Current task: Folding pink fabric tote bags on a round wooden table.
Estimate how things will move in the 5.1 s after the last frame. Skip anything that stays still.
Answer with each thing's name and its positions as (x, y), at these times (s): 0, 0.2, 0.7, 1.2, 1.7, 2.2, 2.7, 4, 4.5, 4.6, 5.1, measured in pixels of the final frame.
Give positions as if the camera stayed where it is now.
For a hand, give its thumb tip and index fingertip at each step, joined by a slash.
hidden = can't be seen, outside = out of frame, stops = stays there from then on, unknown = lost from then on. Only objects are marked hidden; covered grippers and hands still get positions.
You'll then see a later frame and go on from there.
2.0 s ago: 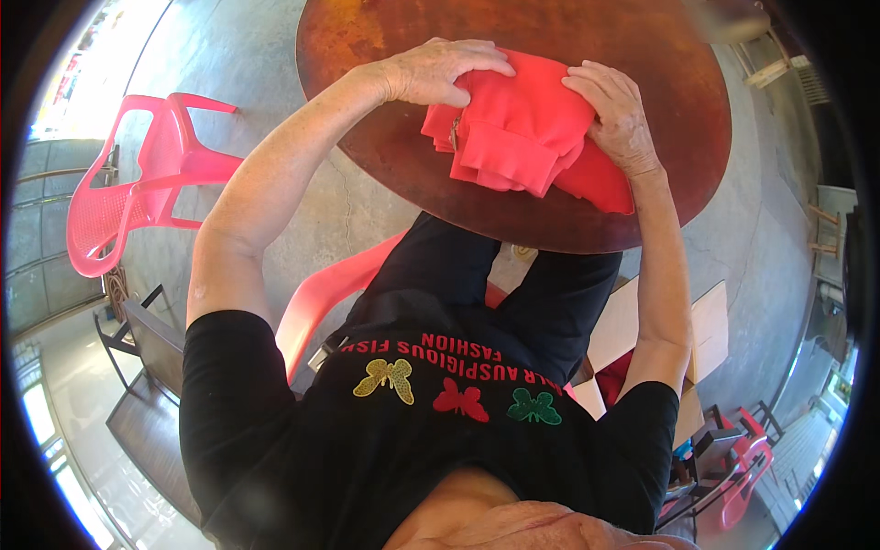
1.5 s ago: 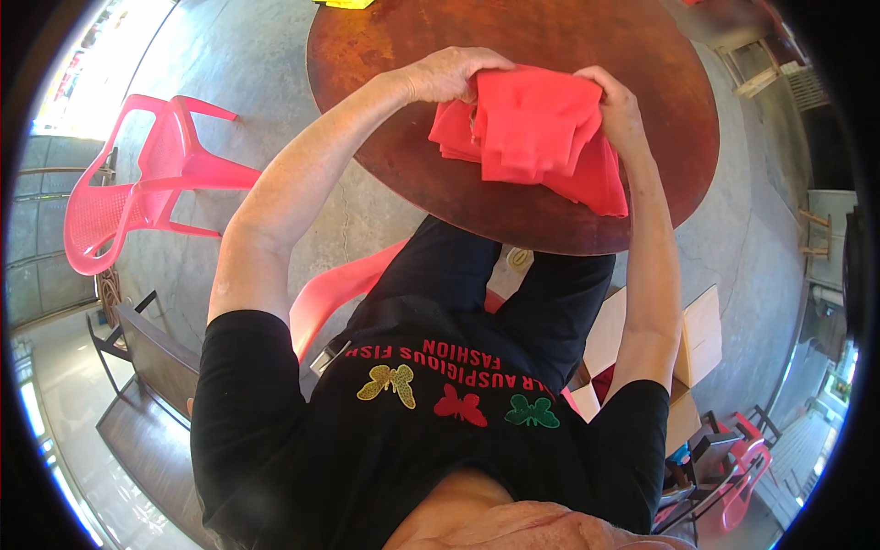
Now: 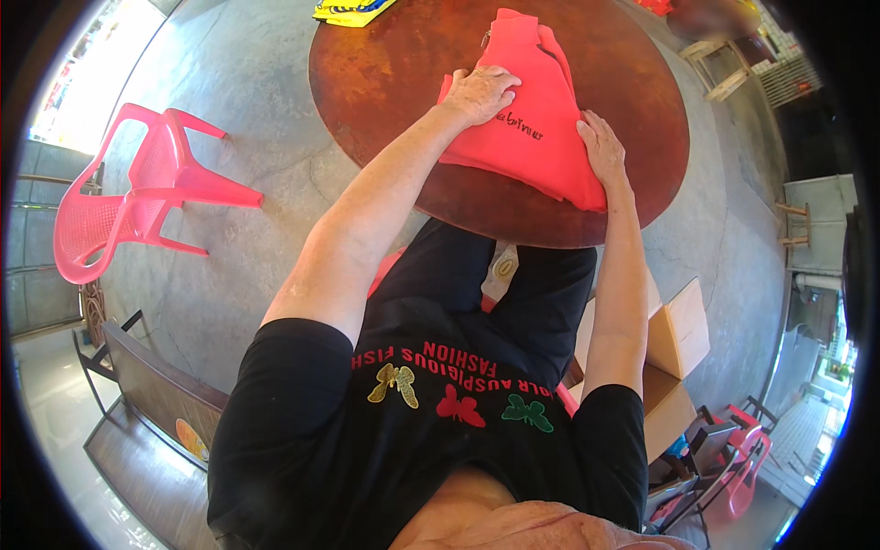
coral pink garment with black stripe: (529, 117) (520, 118) (515, 123) (517, 119) (520, 101) (514, 117) (519, 107) (438, 199) (480, 138) (484, 112) (505, 122)
left hand: (511, 100)/(514, 84) (486, 96)/(478, 66) (437, 159)/(459, 127) (448, 151)/(464, 121) (482, 17)/(485, 8) (480, 30)/(480, 20) (458, 126)/(444, 87) (336, 250)/(356, 198) (365, 86)/(383, 61) (391, 35)/(398, 21) unknown
right hand: (581, 124)/(587, 112) (593, 161)/(597, 146) (574, 202)/(591, 160) (592, 187)/(593, 160) (626, 55)/(628, 45) (595, 60)/(614, 60) (557, 179)/(558, 148) (496, 106)/(497, 84) (576, 108)/(592, 91) (591, 118)/(609, 102) unknown

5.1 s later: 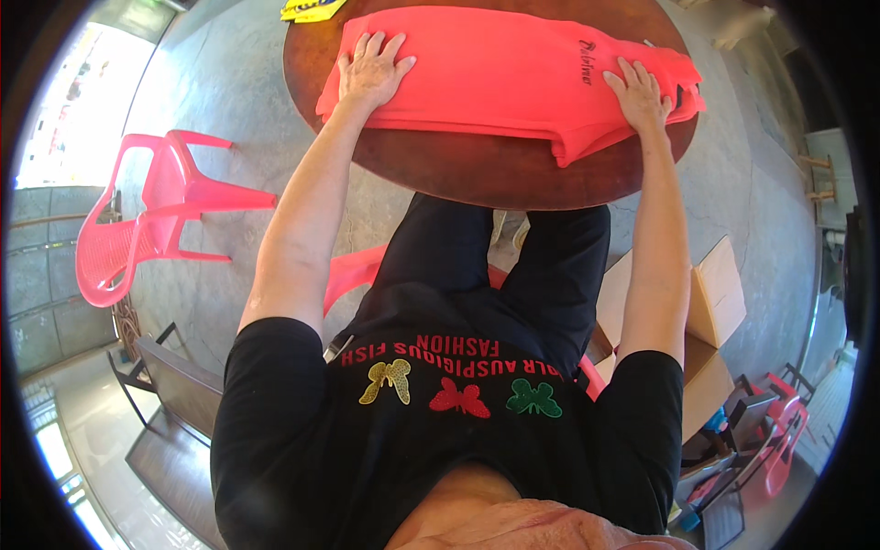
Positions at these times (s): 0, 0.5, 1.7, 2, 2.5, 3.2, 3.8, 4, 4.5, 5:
coral pink garment with black stripe: (486, 84) (510, 92) (574, 70) (576, 58) (405, 71) (456, 83) (481, 81) (492, 69) (480, 75) (481, 71)

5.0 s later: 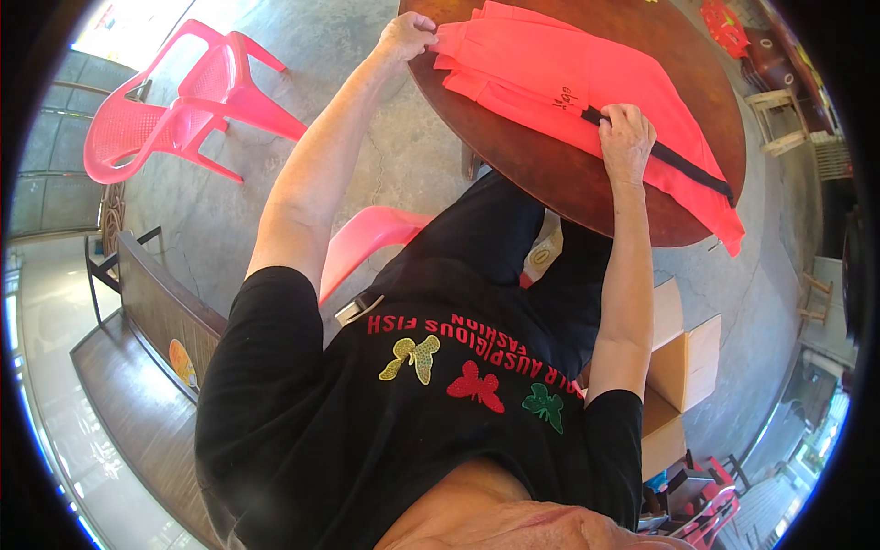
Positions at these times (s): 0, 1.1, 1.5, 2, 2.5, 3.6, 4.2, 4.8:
coral pink garment with black stripe: (584, 94) (589, 99) (614, 119) (600, 110) (591, 102) (567, 92) (598, 107) (614, 130)
left hand: (436, 40)/(432, 31) (513, 62)/(508, 35) (518, 78)/(512, 45) (488, 57)/(492, 25) (575, 58)/(576, 29) (504, 43)/(498, 15) (600, 103)/(602, 70) (631, 160)/(636, 125)
right hand: (603, 120)/(603, 111) (585, 127)/(595, 121) (555, 77)/(570, 57) (682, 154)/(696, 143) (684, 149)/(699, 134) (683, 153)/(694, 139) (705, 210)/(717, 209) (755, 238)/(757, 212)

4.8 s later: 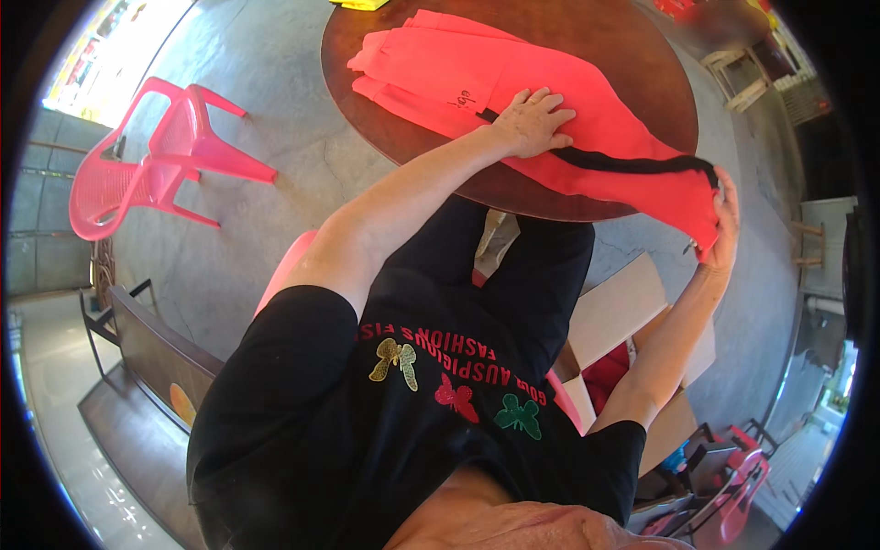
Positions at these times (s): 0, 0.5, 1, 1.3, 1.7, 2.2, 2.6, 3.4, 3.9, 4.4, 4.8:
coral pink garment with black stripe: (543, 117) (467, 61) (457, 80) (491, 92) (503, 123) (494, 124) (501, 112) (508, 125) (502, 128) (499, 144) (510, 138)
left hand: (567, 143)/(569, 108) (528, 158)/(534, 116) (520, 149)/(527, 113) (510, 176)/(531, 145) (425, 172)/(446, 163) (492, 226)/(520, 160) (494, 218)/(524, 153) (500, 181)/(506, 139) (502, 120)/(510, 75) (517, 87)/(509, 51) (521, 87)/(516, 50)
right hand: (713, 194)/(713, 167) outside (515, 65)/(516, 39) (542, 105)/(554, 77) (548, 160)/(563, 127) (462, 69)/(468, 43) (467, 60)/(474, 34) (549, 186)/(566, 151) (542, 148)/(567, 109) (542, 93)/(543, 66) (547, 87)/(552, 58)

